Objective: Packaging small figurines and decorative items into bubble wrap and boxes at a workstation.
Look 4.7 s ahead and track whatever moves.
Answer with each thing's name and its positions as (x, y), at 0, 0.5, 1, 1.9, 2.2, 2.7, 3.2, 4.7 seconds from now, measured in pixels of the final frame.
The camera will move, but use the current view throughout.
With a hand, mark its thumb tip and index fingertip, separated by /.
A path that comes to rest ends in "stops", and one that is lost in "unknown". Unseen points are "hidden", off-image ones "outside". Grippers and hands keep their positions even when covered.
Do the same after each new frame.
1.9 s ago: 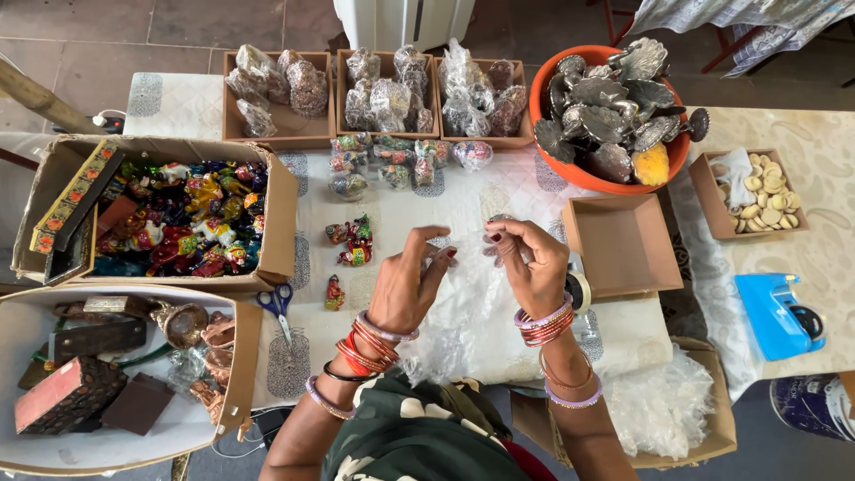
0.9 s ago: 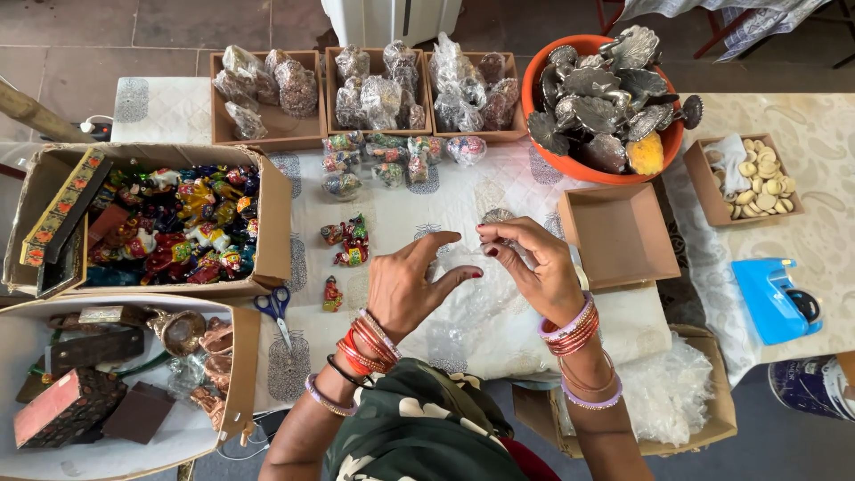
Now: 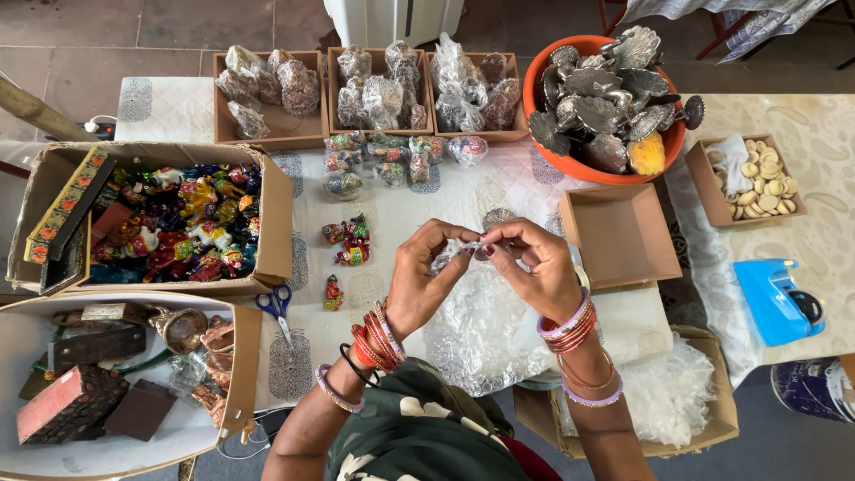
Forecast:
clear plastic bag: (476, 315) (479, 327) (490, 318) (499, 326) (497, 325) (494, 326) (484, 327) (496, 321)
left hand: (466, 258)/(472, 239) (470, 263)/(472, 254) (468, 266)/(465, 251) (467, 268)/(464, 259) (472, 267)/(472, 252) (480, 275)/(470, 263) (472, 266)/(459, 261) (468, 279)/(463, 280)
right hand: (491, 254)/(491, 242) (496, 249)/(489, 242) (501, 260)/(508, 220) (496, 271)/(533, 245) (490, 273)/(507, 240) (493, 280)/(539, 281) (510, 276)/(534, 251) (495, 283)/(494, 264)

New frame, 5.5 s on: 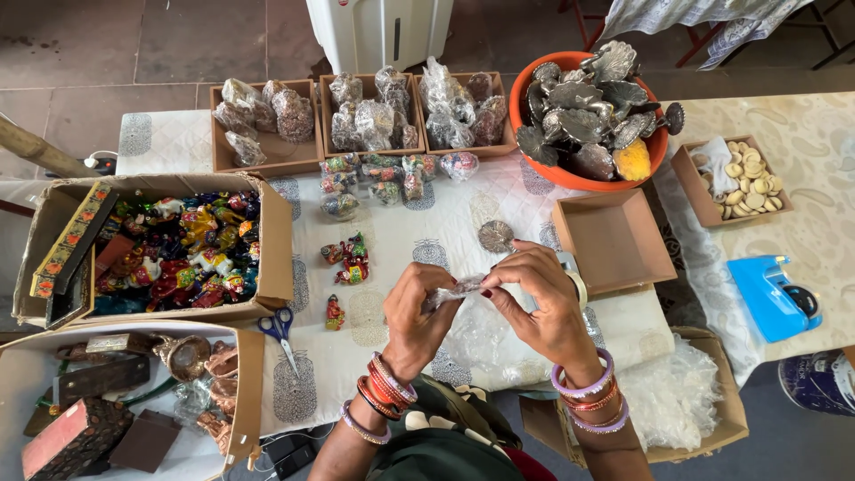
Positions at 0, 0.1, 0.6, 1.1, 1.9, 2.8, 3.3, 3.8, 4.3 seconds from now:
clear plastic bag: (481, 334) (480, 337) (474, 342) (468, 341) (462, 296) (382, 299) (403, 311) (382, 298) (418, 303)
copper seated figurine: (402, 304) (402, 304) (402, 304) (402, 304) (402, 304) (402, 304) (402, 304) (402, 304) (424, 298)
small white cloth: hidden hidden hidden hidden hidden (438, 298) (446, 304) (516, 286) (516, 286)
left hand: (461, 291)/(446, 282) (460, 290)/(446, 279) (465, 294)/(448, 293) (467, 293)/(445, 293) (451, 257)/(426, 246) (347, 289)/(345, 293) (374, 291)/(372, 291) (358, 293)/(360, 292) (416, 265)/(426, 270)
right hand: (486, 288)/(491, 280) (487, 288)/(495, 281) (471, 302)/(468, 284) (495, 298)/(470, 288) (488, 302)/(484, 243) (445, 302)/(440, 283) (450, 308)/(443, 300) (425, 300)/(431, 279) (420, 302)/(422, 288)

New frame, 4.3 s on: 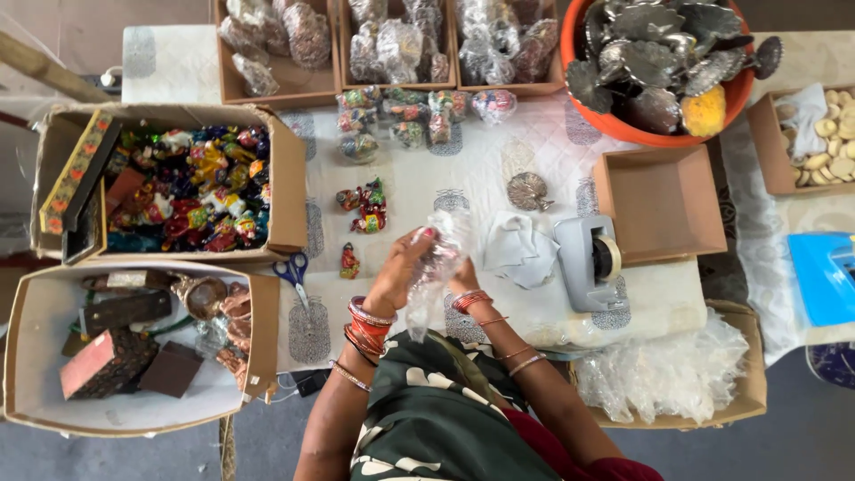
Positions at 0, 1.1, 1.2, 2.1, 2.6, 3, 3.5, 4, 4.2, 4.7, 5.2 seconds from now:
clear plastic bag: (434, 267) (508, 262) (509, 255) (486, 265) (485, 268) (485, 271) (481, 270) (485, 271) (492, 279) (475, 275) (477, 292)
copper seated figurine: (441, 259) (508, 261) (507, 263) (493, 268) (493, 274) (491, 272) (482, 271) (474, 276) (476, 284) (461, 281) (473, 301)
left hand: (431, 234)/(442, 239) (483, 219)/(473, 210) (481, 220)/(471, 210) (467, 223)/(462, 230) (467, 232)/(451, 223) (467, 248)/(474, 235) (470, 263)/(471, 249) (469, 274)/(465, 252) (475, 286)/(471, 264) (452, 278)/(451, 254) (463, 291)/(464, 271)
right hand: (437, 261)/(441, 246) (513, 257)/(492, 236) (543, 245)/(508, 239) (511, 250)/(500, 247) (511, 255)/(504, 251) (509, 253)/(509, 247) (500, 254)/(500, 245) (504, 263)/(523, 218) (495, 249)/(507, 224) (537, 226)/(538, 211) (497, 278)/(487, 254)

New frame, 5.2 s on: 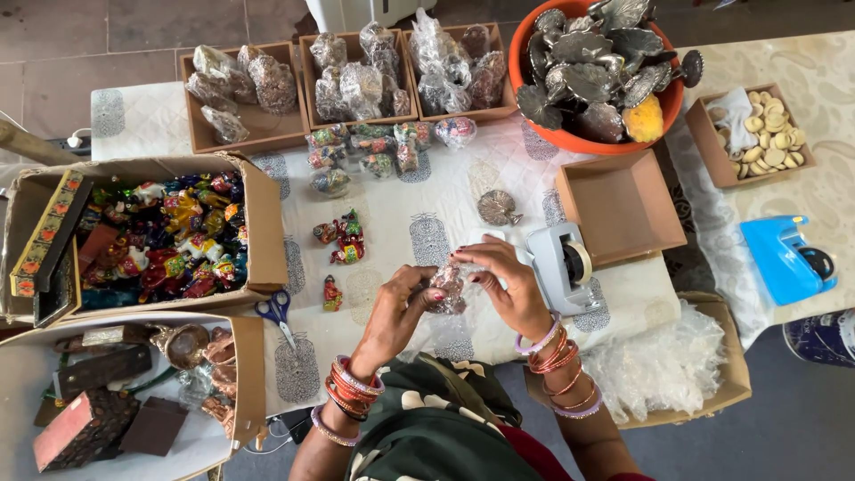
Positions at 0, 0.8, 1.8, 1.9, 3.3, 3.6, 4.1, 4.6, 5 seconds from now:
clear plastic bag: (454, 294) (462, 290) (459, 296) (462, 301) (449, 264) (445, 257) (437, 253) (448, 259) (446, 259)
copper seated figurine: (446, 290) (446, 284) (452, 291) (458, 295) (448, 255) (428, 237) (429, 243) (432, 254) (432, 253)
left hand: (441, 294)/(441, 276) (442, 288)/(439, 263) (462, 313)/(464, 286) (459, 311)/(464, 287) (443, 267)/(441, 251) (425, 251)/(417, 235) (424, 253)/(417, 240) (421, 262)/(419, 244) (424, 260)/(421, 246)
right hand: (471, 278)/(459, 256) (484, 265)/(485, 254) (453, 282)/(437, 253) (452, 275)/(430, 257) (467, 263)/(467, 238) (446, 305)/(485, 239) (453, 284)/(445, 259) (454, 282)/(468, 246) (465, 270)/(460, 256)

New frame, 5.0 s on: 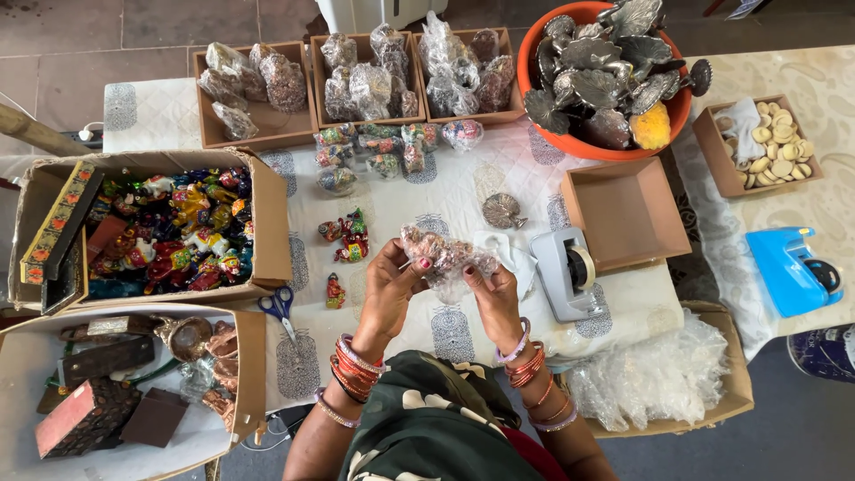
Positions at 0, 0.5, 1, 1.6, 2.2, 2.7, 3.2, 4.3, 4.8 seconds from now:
clear plastic bag: (448, 259) (447, 258) (463, 263) (461, 273) (451, 271) (451, 274) (439, 276) (460, 290) (458, 270)
copper seated figurine: (434, 253) (436, 252) (452, 263) (458, 273) (449, 271) (447, 275) (439, 279) (457, 291) (458, 271)
left hand: (426, 259)/(423, 246) (427, 258)/(422, 247) (439, 268)/(435, 255) (449, 285)/(449, 269) (440, 284)/(436, 265) (442, 290)/(441, 273) (436, 292)/(437, 275) (453, 307)/(456, 287) (453, 276)/(431, 235)
right hand: (466, 270)/(462, 256) (466, 277)/(470, 251) (466, 272)/(464, 259) (474, 262)/(462, 256) (495, 261)/(473, 251) (475, 262)/(485, 239) (464, 298)/(475, 248) (479, 301)/(470, 264) (480, 282)/(481, 272)

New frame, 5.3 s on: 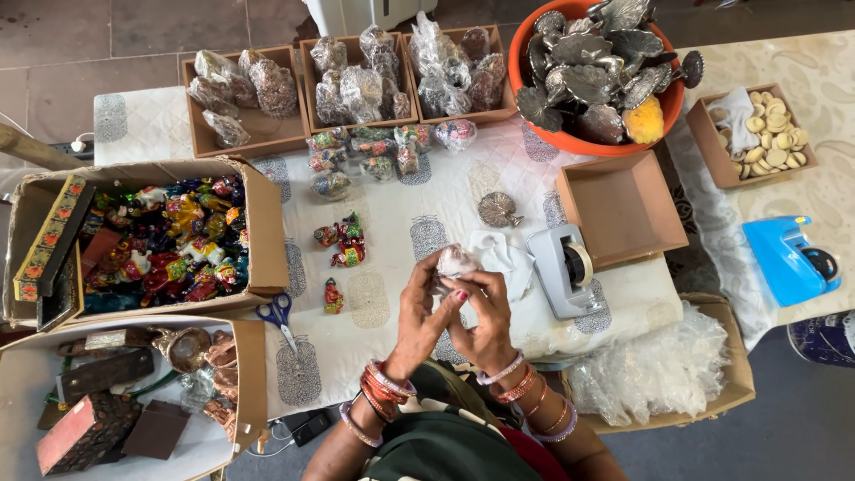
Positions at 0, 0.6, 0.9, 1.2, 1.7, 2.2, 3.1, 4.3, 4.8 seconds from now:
clear plastic bag: (454, 265) (448, 264) (448, 268) (457, 269) (443, 272) (431, 280) (439, 286) (443, 287) (486, 294)
copper seated figurine: (454, 266) (448, 265) (448, 270) (457, 271) (442, 273) (430, 282) (439, 287) (443, 288) (486, 295)
left hand: (462, 295)/(441, 251) (443, 288)/(440, 253) (442, 285)/(445, 254) (448, 294)/(450, 259) (433, 285)/(438, 265) (434, 293)/(430, 269) (440, 293)/(432, 278) (439, 284)/(433, 279) (480, 293)/(476, 283)
right hand: (453, 300)/(452, 278) (464, 297)/(464, 273) (455, 294)/(457, 270) (463, 291)/(452, 277) (448, 288)/(450, 278) (446, 290)/(469, 261) (457, 289)/(461, 276) (463, 282)/(455, 272) (497, 285)/(497, 270)

